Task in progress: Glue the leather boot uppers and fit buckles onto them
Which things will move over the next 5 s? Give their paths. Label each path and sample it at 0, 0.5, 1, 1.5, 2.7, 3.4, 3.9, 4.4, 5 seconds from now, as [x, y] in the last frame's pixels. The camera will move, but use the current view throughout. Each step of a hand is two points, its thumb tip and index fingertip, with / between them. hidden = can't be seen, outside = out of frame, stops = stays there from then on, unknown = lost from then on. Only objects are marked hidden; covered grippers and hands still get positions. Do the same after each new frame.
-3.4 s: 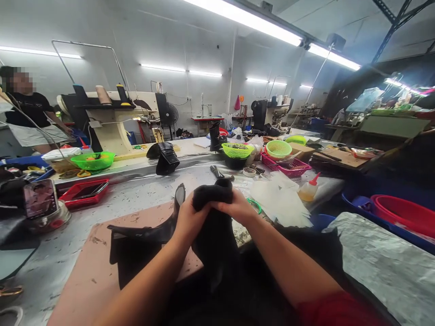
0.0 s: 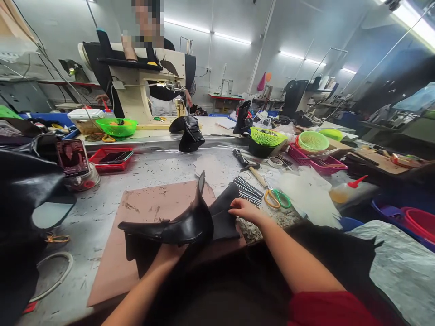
glossy black leather boot upper: [175, 230] [175, 231] [171, 234] [174, 227] [217, 228] [211, 226] [211, 229] [211, 229] [215, 244]
left hand: [196, 237]/[191, 225] [196, 239]/[191, 222] [159, 270]/[163, 259] [136, 287]/[135, 265] [215, 220]/[221, 230] [209, 226]/[211, 223] [214, 225]/[211, 220] [217, 221]/[213, 216] [219, 225]/[217, 228]
right hand: [227, 211]/[231, 210] [233, 190]/[234, 186] [203, 210]/[190, 195] [138, 300]/[141, 295] [245, 233]/[250, 237] [236, 217]/[239, 222] [236, 217]/[242, 223] [235, 214]/[243, 222] [245, 233]/[232, 225]

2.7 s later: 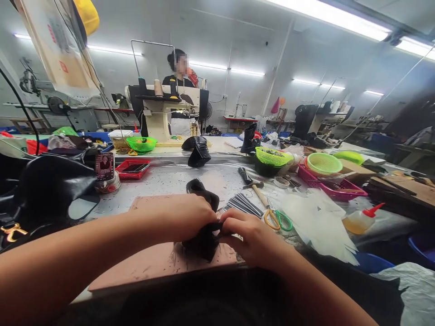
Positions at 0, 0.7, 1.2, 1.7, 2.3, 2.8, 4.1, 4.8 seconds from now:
glossy black leather boot upper: [203, 234] [197, 231] [196, 235] [196, 235] [195, 245] [202, 240] [226, 248] [223, 255]
left hand: [198, 223]/[203, 233] [190, 226]/[195, 225] [196, 227]/[197, 223] [200, 224]/[198, 221] [195, 224]/[194, 227] [205, 216]/[205, 216] [232, 239]/[228, 235] [214, 231]/[212, 229]
right hand: [221, 238]/[225, 242] [216, 223]/[217, 227] [216, 223]/[219, 228] [215, 220]/[220, 227] [214, 234]/[209, 228] [213, 227]/[222, 211] [254, 232]/[261, 232] [259, 243]/[257, 250]

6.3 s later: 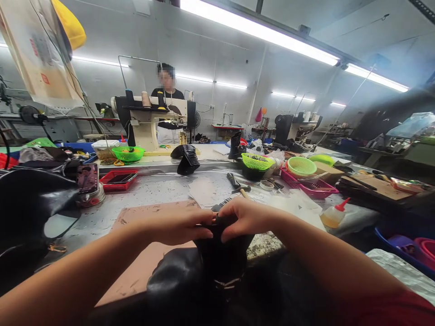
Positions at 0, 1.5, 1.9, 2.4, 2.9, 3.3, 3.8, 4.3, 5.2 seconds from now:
glossy black leather boot upper: [207, 267] [204, 252] [210, 253] [208, 249] [194, 255] [178, 260] [185, 212] [177, 244] [172, 244]
left hand: [207, 234]/[209, 234] [211, 214]/[205, 206] [205, 211]/[197, 215] [206, 208]/[190, 202] [184, 223]/[187, 204] [173, 225]/[166, 234] [169, 177]/[169, 182] [139, 241]/[146, 245] [157, 269]/[161, 248]
right hand: [222, 243]/[225, 236] [222, 223]/[225, 223] [220, 216]/[224, 219] [225, 214]/[224, 215] [218, 227]/[223, 227] [211, 213]/[213, 211] [172, 292]/[176, 259] [208, 218]/[204, 220] unknown

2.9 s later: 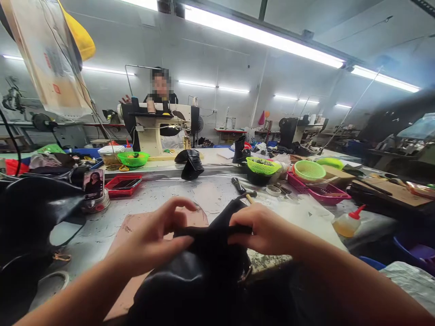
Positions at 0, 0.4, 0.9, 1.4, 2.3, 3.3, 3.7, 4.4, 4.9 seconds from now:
glossy black leather boot upper: [204, 270] [187, 274] [192, 220] [184, 253] [178, 252] [178, 254] [177, 253] [175, 255] [172, 257]
left hand: [193, 234]/[195, 212] [181, 235]/[174, 244] [175, 183]/[175, 189] [145, 249]/[152, 253] [162, 278]/[166, 255] [165, 280]/[168, 258] [166, 280]/[168, 258] [159, 285]/[168, 263] [142, 290]/[155, 272]
right hand: [228, 237]/[233, 238] [220, 222]/[222, 219] [179, 306]/[183, 269] [216, 226]/[211, 227] unknown

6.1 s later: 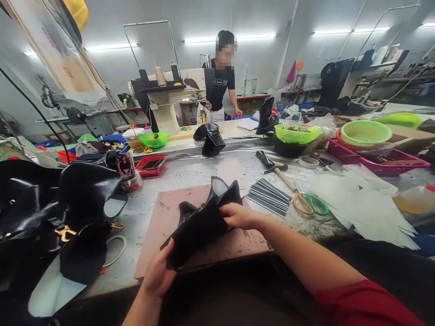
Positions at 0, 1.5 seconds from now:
right hand: [221, 225]/[215, 228] [223, 235]/[223, 232]

